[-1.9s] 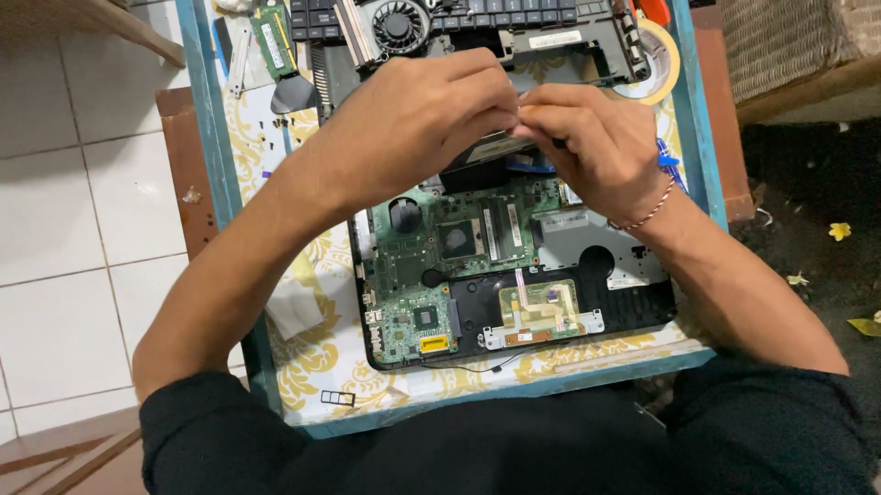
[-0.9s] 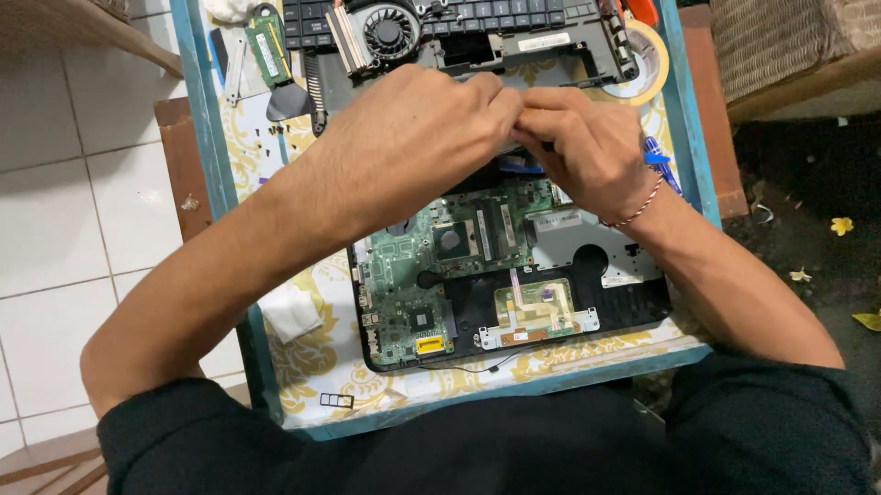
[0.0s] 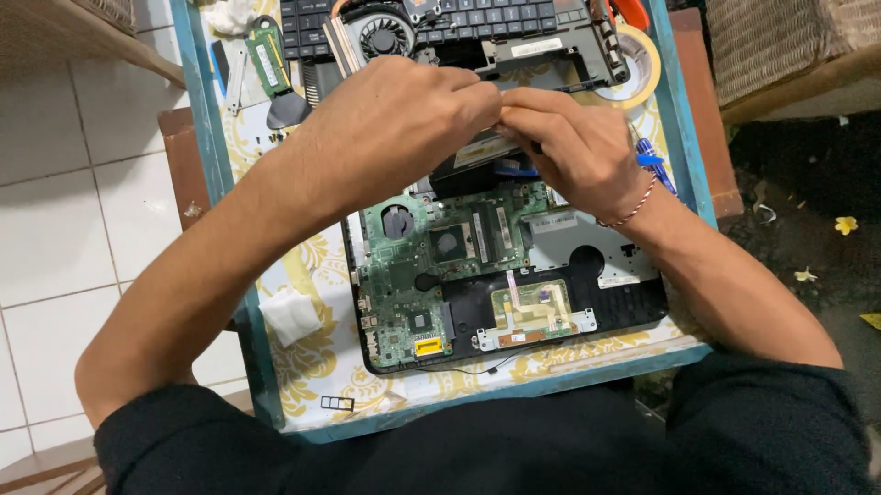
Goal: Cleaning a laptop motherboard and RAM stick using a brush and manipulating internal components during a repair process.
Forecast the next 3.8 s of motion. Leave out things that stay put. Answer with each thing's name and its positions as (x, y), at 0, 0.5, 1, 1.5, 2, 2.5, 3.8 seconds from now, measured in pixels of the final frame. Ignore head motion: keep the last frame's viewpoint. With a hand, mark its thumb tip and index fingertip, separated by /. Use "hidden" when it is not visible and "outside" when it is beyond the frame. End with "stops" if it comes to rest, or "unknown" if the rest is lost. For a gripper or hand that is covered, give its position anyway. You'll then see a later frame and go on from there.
silver optical disc drive: (482, 154) (485, 147) (465, 150) (448, 146) (449, 149) (451, 149) (414, 75)
left hand: (462, 112)/(463, 119) (478, 125)/(476, 125) (403, 72)/(398, 78) (253, 134)/(260, 136) (255, 144)/(256, 166) (372, 133)/(347, 90) (380, 74)/(357, 33)
right hand: (503, 128)/(506, 110) (500, 129)/(507, 114) (492, 132)/(496, 110) (494, 124)/(495, 109) (492, 123)/(495, 109) (492, 123)/(495, 108) (495, 112)/(505, 54)

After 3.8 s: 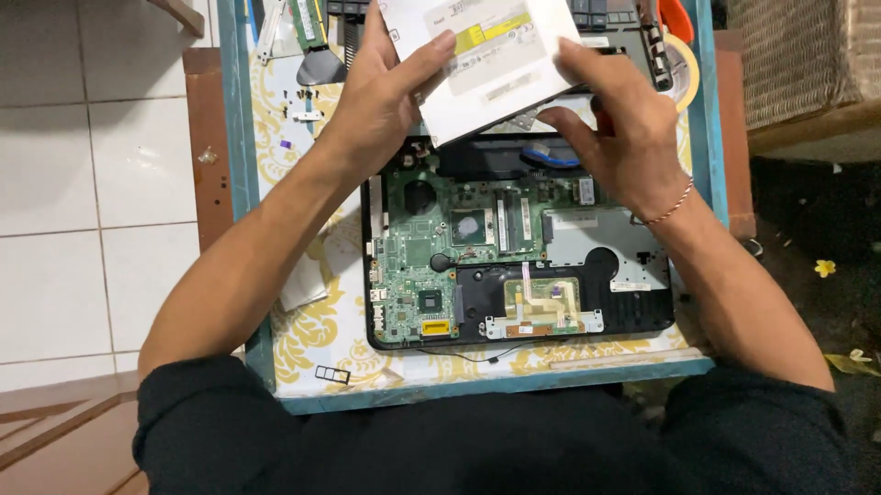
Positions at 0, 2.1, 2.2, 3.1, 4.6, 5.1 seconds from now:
silver optical disc drive: (486, 48) hidden hidden (543, 12) stops
blue toothbrush: (562, 161) (562, 161) (562, 161) (602, 106) (702, 229) (710, 229)
large screwdriver with red and black handle: hidden hidden hidden (622, 123) (534, 150) (536, 153)
left hand: (450, 42)/outside (451, 75)/(450, 52) (458, 76)/(457, 55) (538, 168)/(564, 156) (519, 210)/(503, 171) (517, 211)/(499, 174)

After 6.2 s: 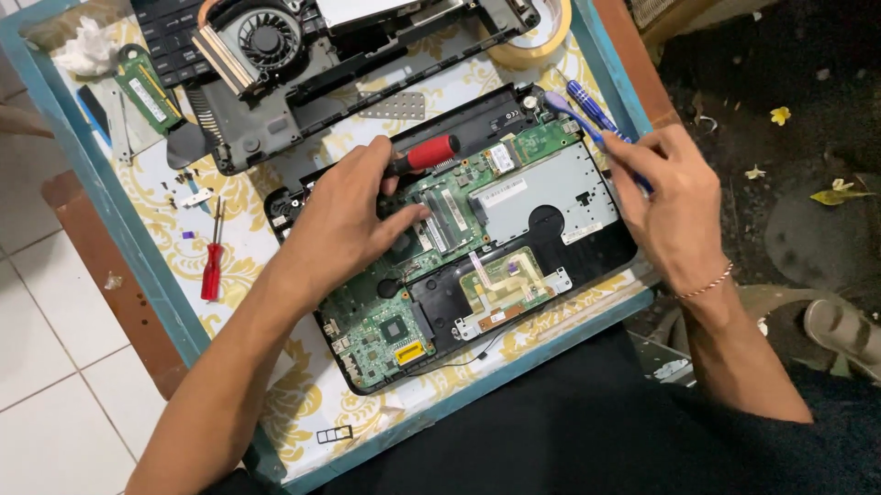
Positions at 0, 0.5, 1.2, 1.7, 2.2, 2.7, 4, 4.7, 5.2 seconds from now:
blue toothbrush: (600, 139) (592, 137) (621, 159) (607, 149) (614, 164) (611, 199) (598, 209) (633, 220) (661, 218)
large screwdriver with red and black handle: (417, 157) (416, 156) (418, 155) (414, 155) (415, 157) (420, 157) (420, 159) (418, 160) (440, 174)
left hand: (431, 214)/(389, 193) (428, 215)/(387, 198) (429, 217)/(386, 195) (428, 215)/(384, 195) (428, 217)/(386, 198) (443, 235)/(393, 194) (440, 236)/(391, 196) (440, 237)/(388, 200) (459, 254)/(413, 190)
right hand: (615, 157)/(610, 134) (608, 150)/(604, 126) (626, 177)/(628, 156) (615, 169)/(615, 150) (620, 185)/(622, 165) (630, 213)/(623, 194) (636, 224)/(617, 201) (662, 227)/(649, 205) (689, 227)/(669, 208)

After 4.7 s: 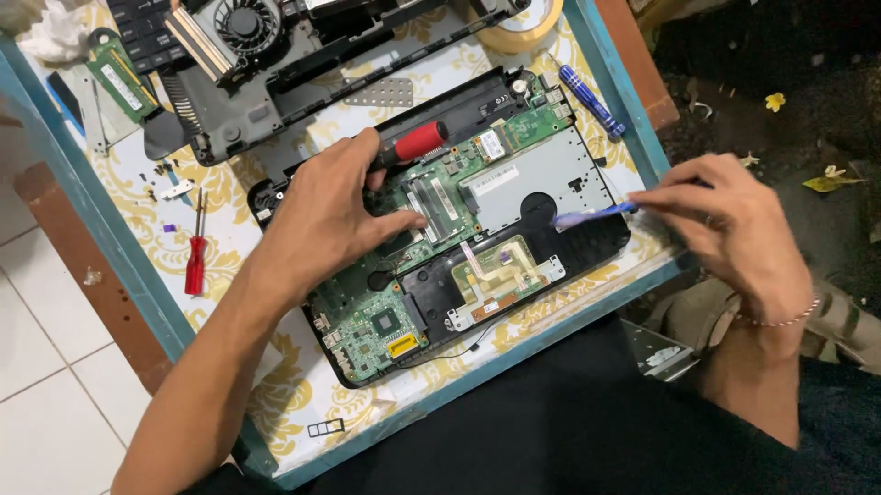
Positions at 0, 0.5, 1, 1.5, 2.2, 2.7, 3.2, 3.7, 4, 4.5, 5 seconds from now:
blue toothbrush: (626, 208) (654, 205) (615, 216) (643, 196) (646, 152) (631, 168) (581, 126) (433, 114) (433, 122) (418, 125) (418, 125)
large screwdriver with red and black handle: (405, 147) (428, 162) (434, 172) (436, 168) (437, 172) (433, 169) (405, 141) (371, 108) (389, 107) (454, 137) (530, 122)
left hand: (429, 227)/(375, 188) (448, 244)/(400, 178) (446, 244)/(399, 194) (445, 246)/(398, 194) (443, 249)/(400, 193) (446, 257)/(391, 195) (422, 198)/(377, 179) (360, 153)/(354, 164) (372, 149)/(362, 158) (423, 182)/(416, 176) (416, 186)/(417, 161)
right hand: (655, 214)/(642, 192) (682, 214)/(663, 195) (657, 230)/(635, 203) (672, 210)/(651, 187) (666, 166)/(662, 147) (665, 181)/(651, 158) (610, 144)/(605, 121) (451, 108)/(447, 100) (445, 121)/(436, 103) (453, 150)/(444, 120) (525, 121)/(530, 108)

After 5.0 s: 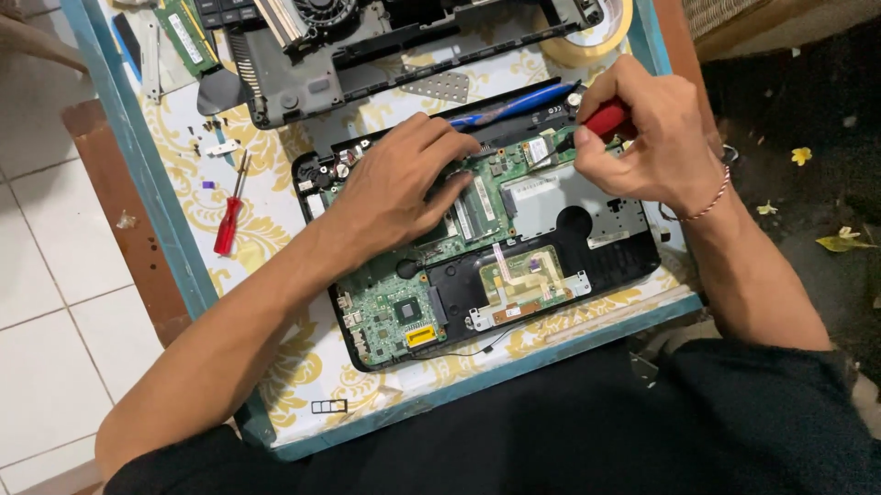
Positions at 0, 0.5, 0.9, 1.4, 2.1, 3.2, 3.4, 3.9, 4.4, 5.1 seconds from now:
large screwdriver with red and black handle: (592, 129) (592, 128) (560, 131) (566, 127) (566, 129) (579, 130) (582, 128) (591, 117) (607, 90) (696, 58)
left hand: (467, 176)/(472, 152) (460, 178)/(465, 155) (461, 178)/(463, 153) (460, 177)/(465, 153) (462, 179)/(463, 154) (492, 196)/(530, 151) (493, 196)/(530, 151) (493, 191)/(531, 149) (494, 175)/(501, 145) (416, 108)/(421, 106)
right hand: (586, 128)/(595, 116) (584, 132)/(592, 119) (525, 150)/(585, 135) (541, 154)/(557, 123) (554, 164)/(548, 122) (564, 162)/(548, 109) (563, 150)/(555, 103) (585, 142)/(565, 96) (583, 88)/(599, 52) (687, 27)/outside

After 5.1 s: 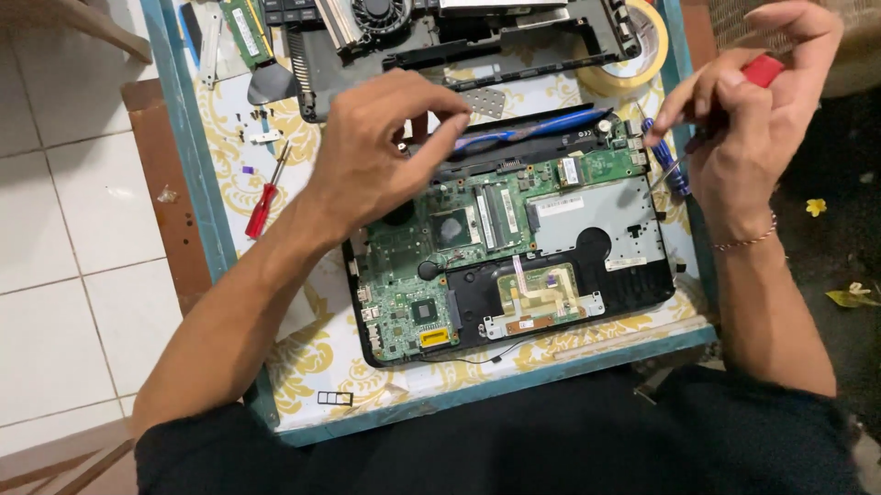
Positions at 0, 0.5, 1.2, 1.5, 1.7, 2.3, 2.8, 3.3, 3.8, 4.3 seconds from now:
large screwdriver with red and black handle: (730, 99) (635, 117) (612, 139) (609, 146) (597, 155) (596, 161) (596, 160) (614, 104) (533, 149) (541, 136)
small wireless card with white label: (569, 170) (569, 170) (569, 170) (569, 170) (569, 170) (562, 171) (558, 164) (529, 153) (495, 112) (485, 103)
left hand: (460, 119)/(465, 118) (270, 94)/(270, 102) (205, 117)/(216, 130) (242, 110)/(244, 104) (276, 69)/(259, 70) (527, 185)/(541, 156) (536, 178)/(540, 158) (518, 157)/(513, 156) (489, 119)/(481, 83) (484, 111)/(479, 88)
right hand: (723, 70)/(753, 28) (615, 121)/(596, 104) (580, 150)/(573, 125) (578, 170)/(577, 146) (567, 199)/(564, 148) (566, 190)/(559, 155) (554, 177)/(550, 144) (605, 123)/(590, 81) (526, 159)/(529, 139) (555, 121)/(549, 106)

